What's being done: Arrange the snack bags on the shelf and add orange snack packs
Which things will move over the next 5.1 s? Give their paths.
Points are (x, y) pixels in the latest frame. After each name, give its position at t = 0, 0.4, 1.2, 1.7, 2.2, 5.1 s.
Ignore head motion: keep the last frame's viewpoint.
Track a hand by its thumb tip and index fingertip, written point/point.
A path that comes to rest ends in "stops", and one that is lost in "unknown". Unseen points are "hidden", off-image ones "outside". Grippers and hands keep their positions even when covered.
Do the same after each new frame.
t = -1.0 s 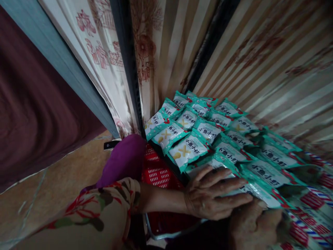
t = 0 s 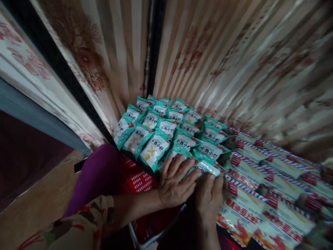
left hand: (192, 182)/(198, 170) (192, 185)/(197, 173) (196, 186)/(208, 177) (190, 190)/(202, 181) (190, 188)/(201, 179) (189, 188)/(202, 184)
right hand: (212, 175)/(209, 168) (217, 179)/(221, 170) (215, 179)/(212, 167) (214, 179)/(215, 168) (218, 180)/(216, 168) (230, 118)/(229, 122)

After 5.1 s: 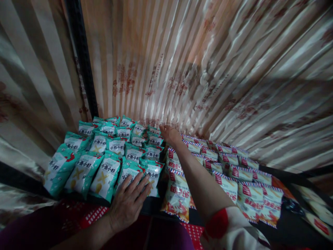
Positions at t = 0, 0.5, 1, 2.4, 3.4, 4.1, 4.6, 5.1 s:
cream snack bag with striped edges: (178, 147) (178, 147) (178, 147) (178, 147) (178, 147) (178, 147) (172, 145) (171, 145)
left hand: (144, 197)/(152, 186) (143, 197)/(151, 186) (143, 197)/(151, 186) (188, 211)/(192, 196) (185, 211)/(186, 195) (183, 211)/(186, 195) stops

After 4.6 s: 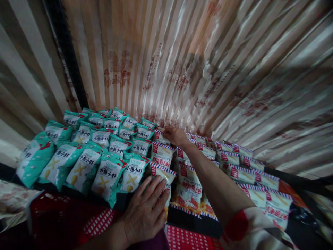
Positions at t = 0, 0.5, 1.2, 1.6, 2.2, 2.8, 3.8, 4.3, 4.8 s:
cream snack bag with striped edges: (160, 187) (160, 189) (159, 189) (159, 188) (159, 185) (156, 188) (159, 178) (162, 177) (162, 175)
left hand: (166, 209)/(170, 192) (164, 209)/(170, 191) (164, 210)/(170, 192) (163, 207)/(169, 190) (161, 210)/(165, 198) (132, 240)/(146, 223) (131, 217)/(143, 206) (154, 201)/(164, 187) (156, 202)/(163, 186)
right hand: (165, 135)/(164, 135) (165, 135)/(163, 134) (162, 149)/(161, 149) (161, 148)/(160, 149) (172, 190)/(170, 178) (158, 207)/(169, 186) (161, 196)/(168, 178) (167, 196)/(171, 177) (172, 178)/(169, 165)

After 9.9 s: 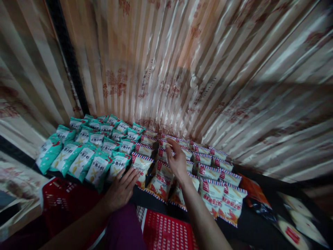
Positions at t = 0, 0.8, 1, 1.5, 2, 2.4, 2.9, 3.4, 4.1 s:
cream snack bag with striped edges: (160, 181) (162, 181) (161, 181) (158, 177) (158, 179) (158, 178) (155, 179) stops
left hand: (133, 188)/(139, 177) (132, 187)/(139, 176) (132, 187)/(138, 176) (132, 188)/(139, 176) (148, 195)/(156, 188) (148, 195)/(155, 187) stops
right hand: (167, 146)/(165, 141) (161, 187)/(164, 174) (159, 187)/(165, 174) (156, 188)/(159, 175) (157, 189)/(160, 176) (164, 185)/(170, 172) (166, 160)/(170, 152) (164, 161)/(168, 155) (164, 162)/(167, 157)

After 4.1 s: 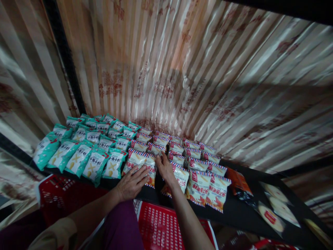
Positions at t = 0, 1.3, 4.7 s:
right hand: (158, 155)/(161, 152) (161, 141)/(162, 140) unknown

